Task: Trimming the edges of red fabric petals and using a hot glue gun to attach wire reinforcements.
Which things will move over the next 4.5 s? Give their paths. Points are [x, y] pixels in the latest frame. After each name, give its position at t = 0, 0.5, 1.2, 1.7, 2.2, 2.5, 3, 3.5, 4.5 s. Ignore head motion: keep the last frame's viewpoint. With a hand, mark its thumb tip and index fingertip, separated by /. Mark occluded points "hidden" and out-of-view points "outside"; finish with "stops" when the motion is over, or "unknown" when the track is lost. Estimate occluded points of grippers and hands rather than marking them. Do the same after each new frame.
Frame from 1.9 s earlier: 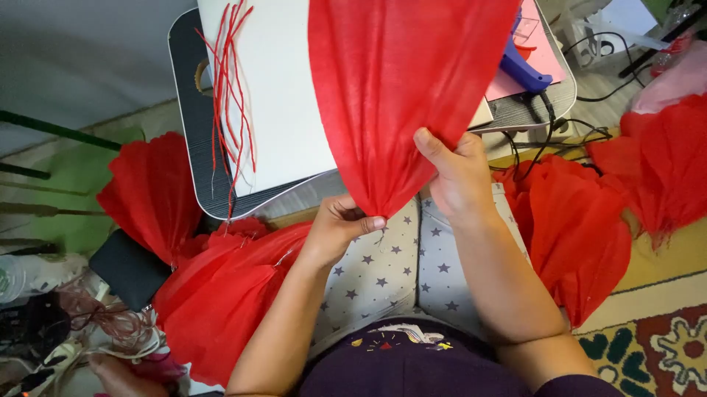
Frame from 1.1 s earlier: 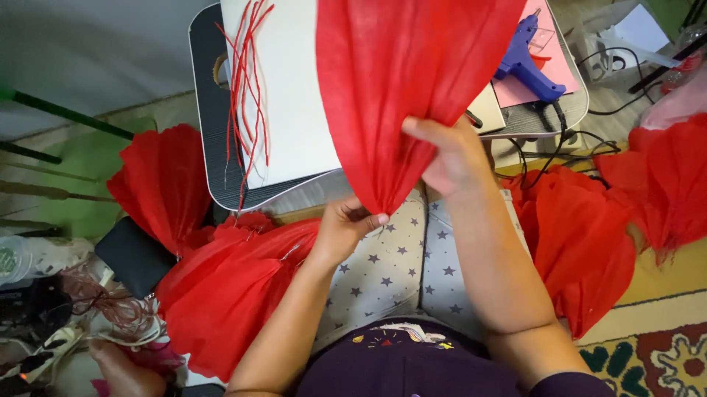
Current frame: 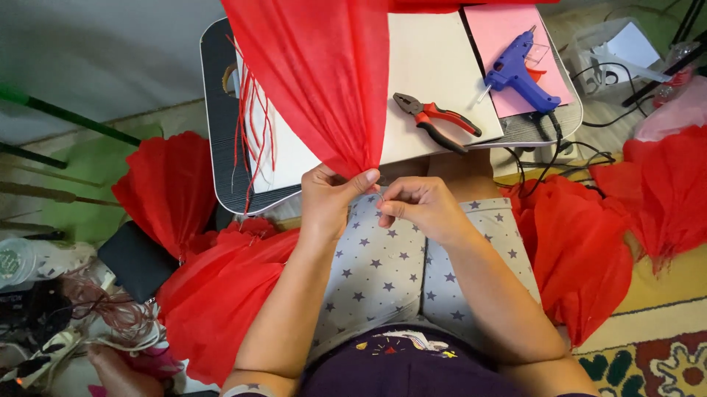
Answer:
gathered red fabric petal with wire tie: [326, 66] [290, 56] outside outside outside outside outside outside outside
red and black pliers: [432, 115] [432, 115] [432, 115] [432, 115] [432, 115] [432, 115] [427, 130] [405, 168] [401, 163]
left hand: [378, 177]/[365, 166] [361, 159]/[352, 157] [370, 84]/[365, 78] [376, 95]/[371, 88] [373, 97]/[368, 88] [371, 95]/[369, 89] stops
right hand: [381, 207]/[381, 209] [412, 173]/[399, 172] [386, 112]/[396, 88] [383, 103]/[386, 96] [591, 98]/[548, 134] [682, 200]/[602, 194] [419, 141]/[439, 140] [419, 167]/[423, 179] [407, 168]/[405, 175]

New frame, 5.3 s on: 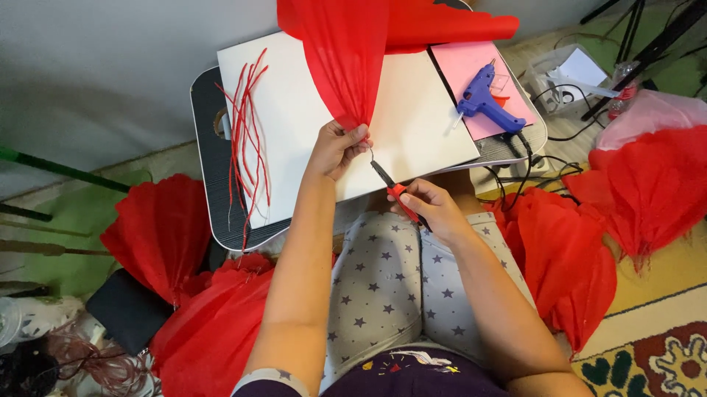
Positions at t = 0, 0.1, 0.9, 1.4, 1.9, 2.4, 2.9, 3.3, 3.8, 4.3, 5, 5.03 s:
gathered red fabric petal with wire tie: [344, 44] [339, 44] [317, 45] [345, 50] [316, 53] [275, 57] [319, 57] [330, 65] [330, 66] [329, 68] [313, 69] [311, 69]
red and black pliers: [397, 192] [398, 189] [419, 214] [416, 214] [416, 197] [420, 207] [415, 214] [418, 217] stops
left hand: [362, 126]/[360, 128] [363, 127]/[360, 128] [356, 131]/[349, 137] [368, 136]/[363, 142] [365, 135]/[357, 142] [349, 138]/[342, 144] [365, 145]/[361, 152] [369, 150]/[363, 153] [374, 153]/[367, 153] [374, 156]/[367, 156] [362, 150]/[356, 152] [362, 151]/[356, 153]
right hand: [401, 197]/[404, 200] [402, 198]/[407, 200] [423, 222]/[431, 226] [424, 223]/[428, 224] [416, 217]/[428, 213] [417, 224]/[428, 224] [424, 227]/[423, 224] [429, 227]/[429, 225] [430, 233]/[429, 229] [432, 228]/[429, 226] stops

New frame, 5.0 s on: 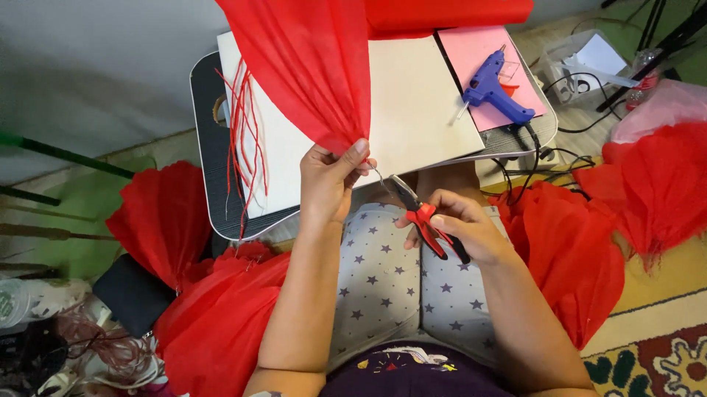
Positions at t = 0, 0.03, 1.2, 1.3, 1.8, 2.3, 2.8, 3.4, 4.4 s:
gathered red fabric petal with wire tie: [312, 55] [309, 55] [323, 62] [322, 63] [310, 60] [314, 61] [313, 63] [276, 62] [300, 65]
red and black pliers: [422, 215] [422, 215] [421, 215] [421, 215] [421, 214] [422, 213] [422, 213] [422, 199] [430, 225]
right hand: [436, 222]/[433, 219] [436, 222]/[434, 221] [428, 233]/[426, 223] [429, 234]/[427, 224] [428, 233]/[428, 225] [429, 229]/[430, 223] [429, 230]/[430, 224] [412, 216]/[428, 184] [443, 226]/[434, 236]

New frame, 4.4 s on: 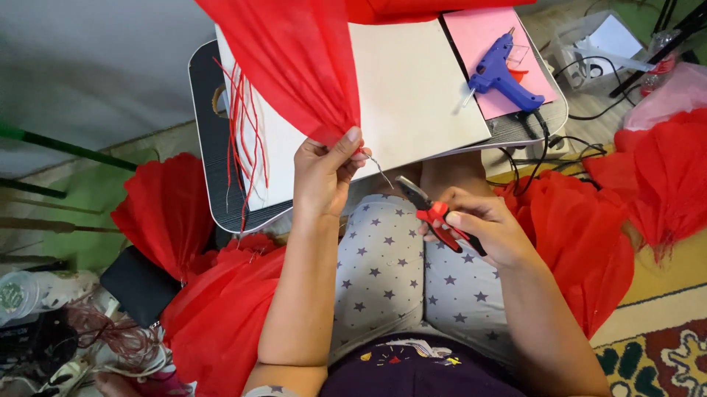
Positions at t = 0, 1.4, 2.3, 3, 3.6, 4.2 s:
gathered red fabric petal with wire tie: [296, 50] [260, 54] [313, 52] [322, 55] [324, 56] [317, 54]
red and black pliers: [433, 215] [426, 192] [425, 226] stops
left hand: [352, 131]/[348, 137] [355, 130]/[346, 136] [355, 136]/[349, 137] [363, 139]/[358, 137] [367, 143]/[361, 138] [367, 144]/[360, 140]
right hand: [446, 216]/[437, 226] [419, 200]/[431, 205] [440, 237]/[437, 242] [446, 237]/[444, 237] [447, 237]/[445, 236] [445, 229]/[411, 222]

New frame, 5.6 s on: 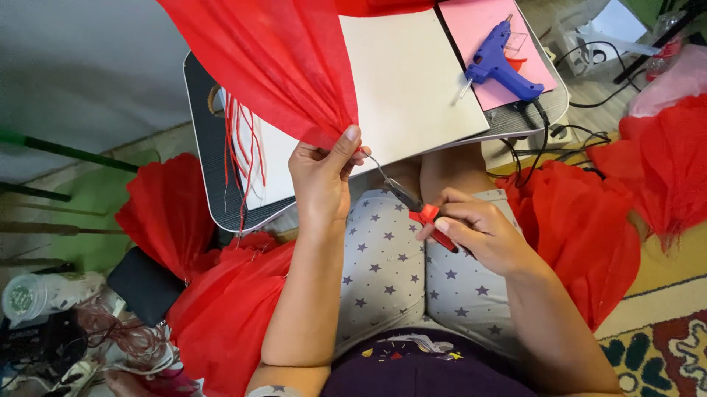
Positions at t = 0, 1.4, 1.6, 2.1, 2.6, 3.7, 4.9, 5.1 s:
gathered red fabric petal with wire tie: [282, 53] [213, 63] [230, 71] [283, 59] [306, 60] [276, 66] [283, 69] [224, 72]
red and black pliers: [425, 214] [424, 187] [428, 179] [429, 222] [429, 222] [442, 202] [431, 206] [432, 191]
left hand: [353, 131]/[346, 133] [343, 133]/[333, 137] [339, 133]/[332, 139] [349, 137]/[341, 134] [358, 143]/[353, 139] [352, 133]/[343, 137] stops
right hand: [436, 223]/[428, 240] [415, 188]/[430, 163] [436, 174]/[436, 158] [434, 228]/[440, 236] [436, 236]/[440, 231] [431, 218]/[455, 214] [416, 227]/[437, 225] [437, 183]/[438, 207]

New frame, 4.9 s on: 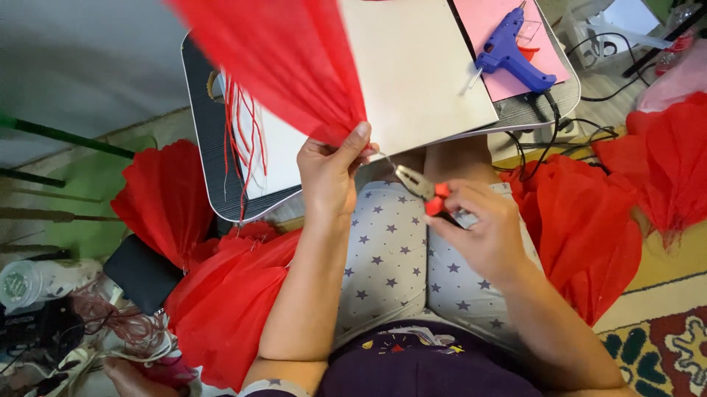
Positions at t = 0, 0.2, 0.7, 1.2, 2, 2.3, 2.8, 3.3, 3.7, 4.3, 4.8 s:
gathered red fabric petal with wire tie: [287, 53] [226, 55] [309, 49] [332, 54] [292, 53] [328, 55] [337, 57] [327, 57] [280, 55] [310, 53] [299, 46]
red and black pliers: [436, 198] [439, 184] [431, 217] [432, 215] [433, 208] [437, 212] [435, 214] [434, 210] [436, 188] [442, 203] [419, 86]
left hand: [362, 129]/[352, 130] [361, 128]/[347, 131] [359, 132]/[352, 134] [372, 142]/[366, 134] [360, 125]/[351, 126] [378, 136]/[369, 135] [383, 141]/[375, 136] [378, 140]/[369, 137] [367, 135]/[356, 137] [369, 134]/[358, 133] [357, 131]/[355, 136]
right hand: [421, 220]/[442, 219] [444, 175]/[444, 200] [438, 226]/[439, 229] [438, 228]/[442, 225] [428, 225]/[435, 222] [444, 222]/[446, 222] [444, 223]/[443, 224] [440, 214]/[435, 204] [433, 190]/[439, 179] [447, 212]/[454, 213] [418, 92]/[434, 85]

